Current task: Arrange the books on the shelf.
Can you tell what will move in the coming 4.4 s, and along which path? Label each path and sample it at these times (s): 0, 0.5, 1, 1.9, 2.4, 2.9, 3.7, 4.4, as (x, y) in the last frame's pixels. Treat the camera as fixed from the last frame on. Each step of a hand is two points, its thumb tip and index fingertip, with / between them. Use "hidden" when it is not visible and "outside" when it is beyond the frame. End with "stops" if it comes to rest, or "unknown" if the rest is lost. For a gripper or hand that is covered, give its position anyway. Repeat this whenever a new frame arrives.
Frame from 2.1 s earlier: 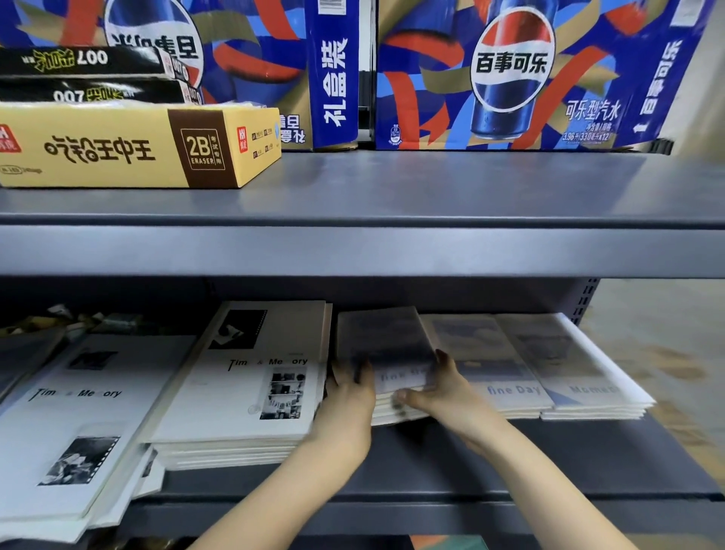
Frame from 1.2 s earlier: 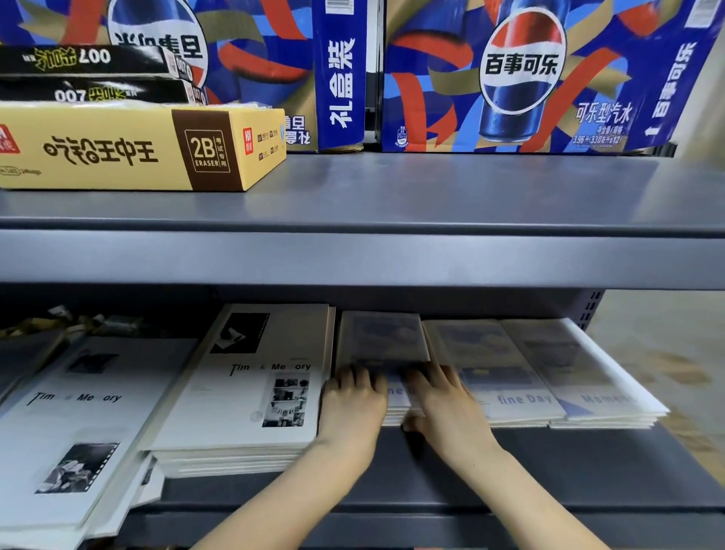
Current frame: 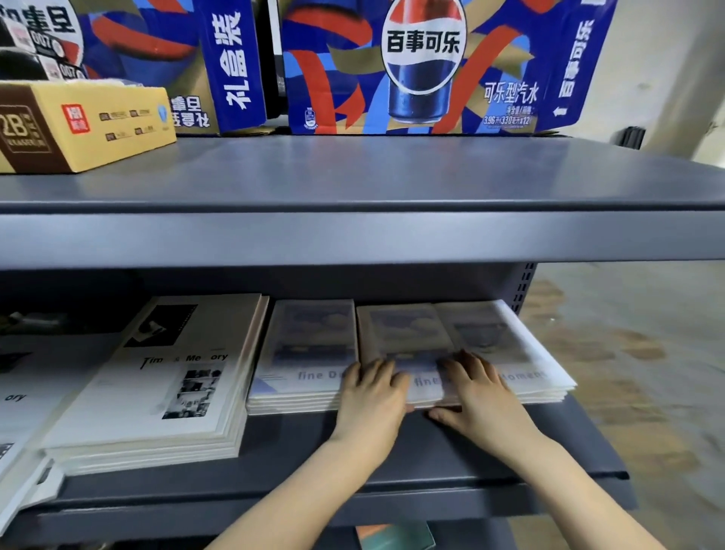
stack of Moment notebooks: (501, 346) (501, 346) (501, 346) (497, 343) (482, 346) (483, 346) (489, 338) (489, 338)
left hand: (408, 441)/(399, 400) (379, 460)/(379, 404) (407, 417)/(383, 382) (499, 407)/(478, 379) (487, 390)/(478, 356) (459, 386)/(448, 345) (309, 389)/(326, 351) (258, 369)/(268, 364)
right hand: (429, 418)/(441, 365) (444, 432)/(444, 376) (436, 397)/(444, 368) (501, 383)/(491, 364) (516, 379)/(535, 378) (510, 373)/(522, 343) (343, 407)/(344, 371) (304, 387)/(317, 362)

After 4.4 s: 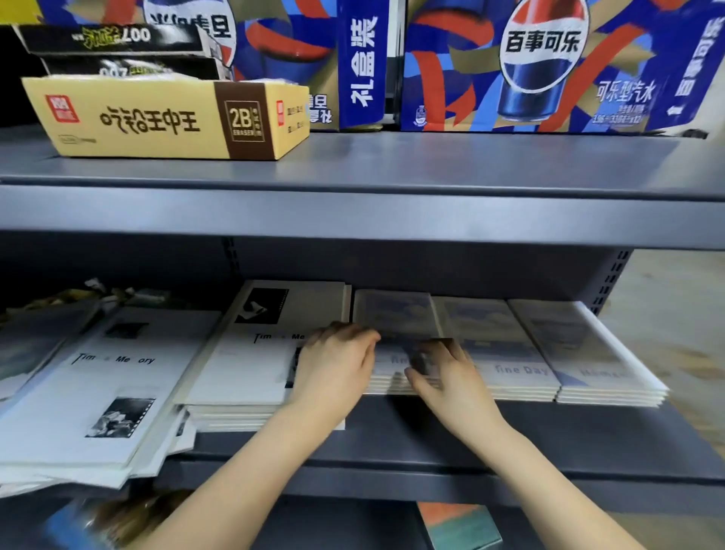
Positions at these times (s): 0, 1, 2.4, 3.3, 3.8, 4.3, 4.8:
Time & Memory notebook with filmstrip photo: (108, 380) (108, 380) (122, 382) (101, 379) (229, 338) (292, 342) (298, 338)
left hand: (367, 349)/(376, 345) (252, 418)/(272, 352) (55, 401)/(41, 379) (2, 409)/(10, 394) (149, 354)/(150, 342) (228, 350)/(213, 338) (232, 339)/(227, 345)
right hand: (407, 370)/(415, 348) (278, 405)/(287, 361) (99, 443)/(132, 394) (131, 402)/(148, 366) (274, 365)/(246, 346) (335, 371)/(314, 357) (341, 361)/(348, 343)

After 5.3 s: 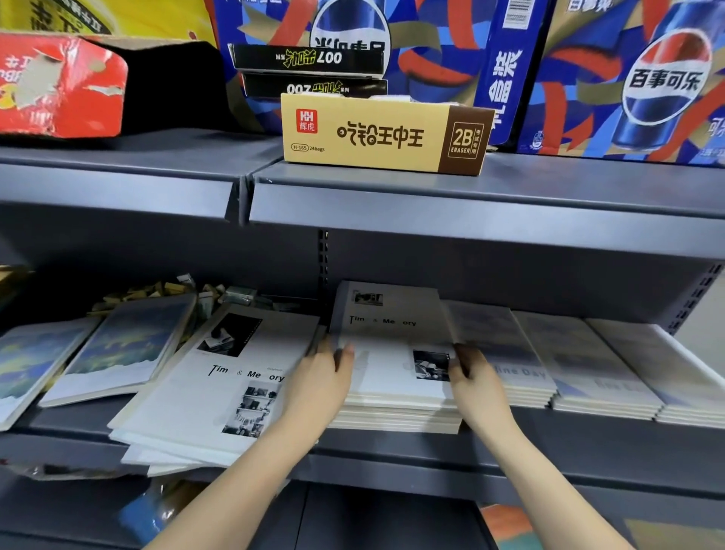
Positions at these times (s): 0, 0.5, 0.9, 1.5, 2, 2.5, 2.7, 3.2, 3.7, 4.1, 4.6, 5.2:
Time & Memory notebook with filmstrip photo: (397, 342) (397, 340) (398, 343) (392, 339) (391, 339) (393, 337) (392, 338) (390, 338) (387, 338) (389, 337) (382, 340) (382, 340)
left hand: (348, 339)/(339, 346) (388, 386)/(348, 325) (365, 414)/(349, 336) (362, 398)/(339, 332) (360, 390)/(328, 335) (348, 414)/(334, 336) (348, 415)/(336, 341) (354, 383)/(323, 342) (356, 392)/(326, 356) (355, 388)/(322, 354) (288, 349)/(287, 325) (183, 380)/(188, 363)
right hand: (457, 360)/(452, 342) (444, 357)/(450, 354) (417, 415)/(445, 345) (423, 408)/(449, 343) (422, 400)/(448, 345) (425, 413)/(449, 346) (429, 415)/(449, 347) (429, 402)/(451, 348) (427, 401)/(447, 347) (422, 399)/(447, 347) (401, 367)/(400, 339) (235, 394)/(249, 357)

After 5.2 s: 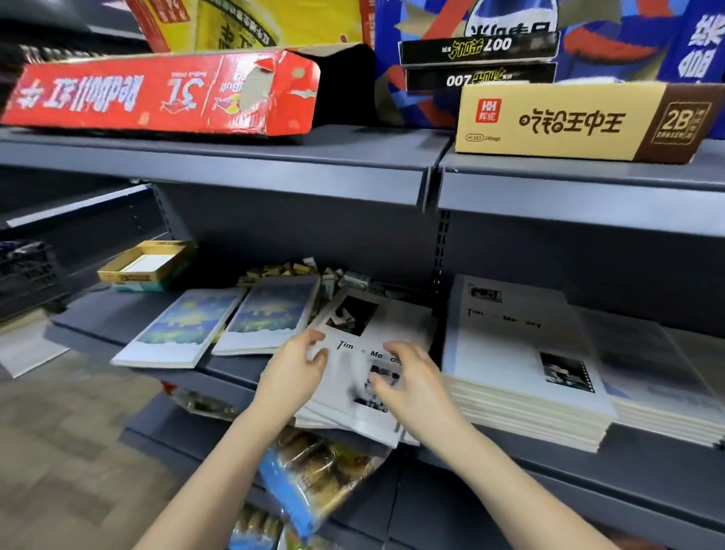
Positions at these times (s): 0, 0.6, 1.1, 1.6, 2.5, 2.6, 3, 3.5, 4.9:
Time & Memory notebook with photo collage: (358, 361) (356, 360) (348, 362) (423, 333) (532, 342) (532, 340) (533, 336) (534, 337) (537, 341)
left hand: (323, 349)/(324, 335) (303, 354)/(294, 331) (300, 351)/(292, 344) (365, 326)/(352, 319) (464, 334)/(453, 326) (463, 330)/(458, 322) (457, 323)/(456, 310) (458, 326)/(456, 318) (295, 346)/(287, 331)
right hand: (371, 369)/(381, 337) (385, 372)/(400, 348) (388, 369)/(390, 338) (476, 348)/(483, 306) (596, 364)/(593, 338) (596, 364)/(583, 344) (591, 358)/(579, 329) (590, 346)/(573, 331) (397, 387)/(403, 379)

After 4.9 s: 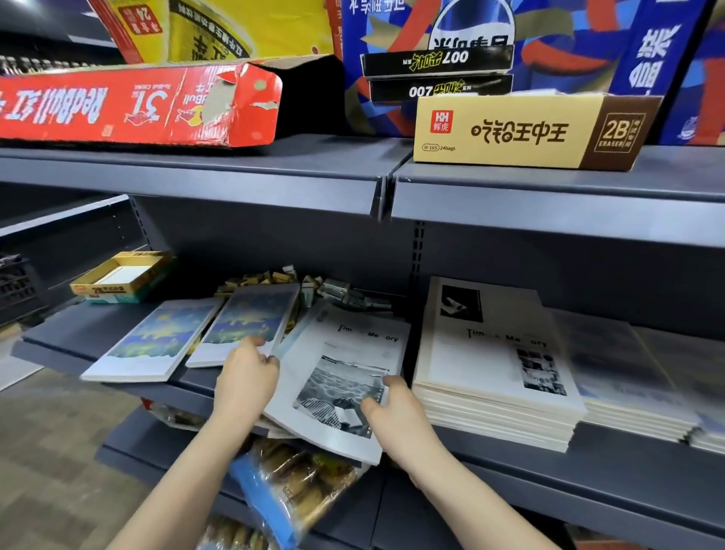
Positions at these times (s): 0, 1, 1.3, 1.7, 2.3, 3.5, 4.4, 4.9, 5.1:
Time & Memory notebook with sea photo: (338, 376) (373, 321) (467, 332) (505, 346) (500, 339) stops
left hand: (269, 355)/(261, 341) (301, 330)/(305, 329) (399, 331)/(394, 318) (434, 342)/(422, 335) (436, 333)/(428, 308) (338, 352)/(341, 344) (287, 377)/(277, 360) (281, 371)/(282, 366) (274, 373)/(279, 368)
right hand: (370, 394)/(377, 385) (441, 348)/(434, 330) (537, 357)/(527, 335) (584, 369)/(570, 349) (569, 359)/(558, 342) (465, 348)/(451, 328) (366, 395)/(362, 373) (368, 387)/(361, 364) (366, 385)/(375, 351)

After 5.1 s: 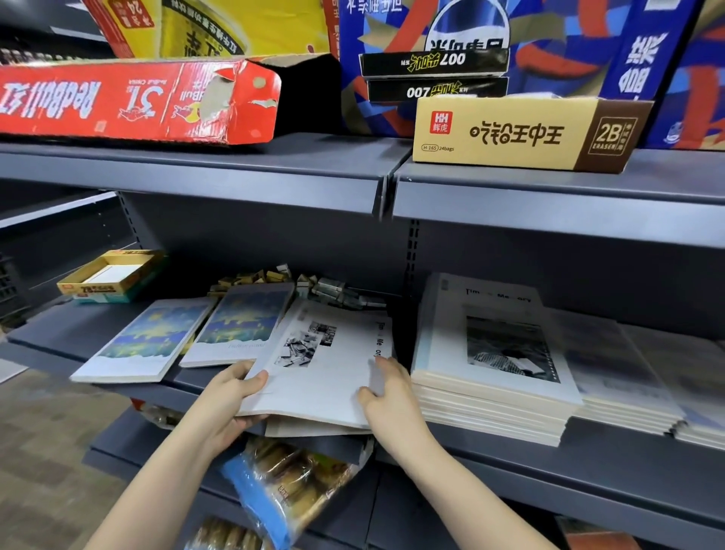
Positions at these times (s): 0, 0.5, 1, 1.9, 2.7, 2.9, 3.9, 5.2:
Time & Memory notebook with sideways title: (325, 362) (355, 313) (473, 313) (487, 334) (488, 332) (489, 331) (473, 332) (485, 331)
left hand: (270, 372)/(275, 367) (294, 329)/(297, 324) (422, 310)/(406, 293) (437, 330)/(426, 314) (439, 341)/(423, 321) (440, 338)/(425, 326) (417, 383)/(392, 337) (437, 325)/(424, 322)
right hand: (363, 383)/(371, 349) (405, 339)/(424, 312) (529, 338)/(537, 307) (529, 357)/(529, 343) (540, 359)/(552, 338) (537, 362)/(557, 340) (510, 347)/(523, 345) (538, 358)/(554, 343)

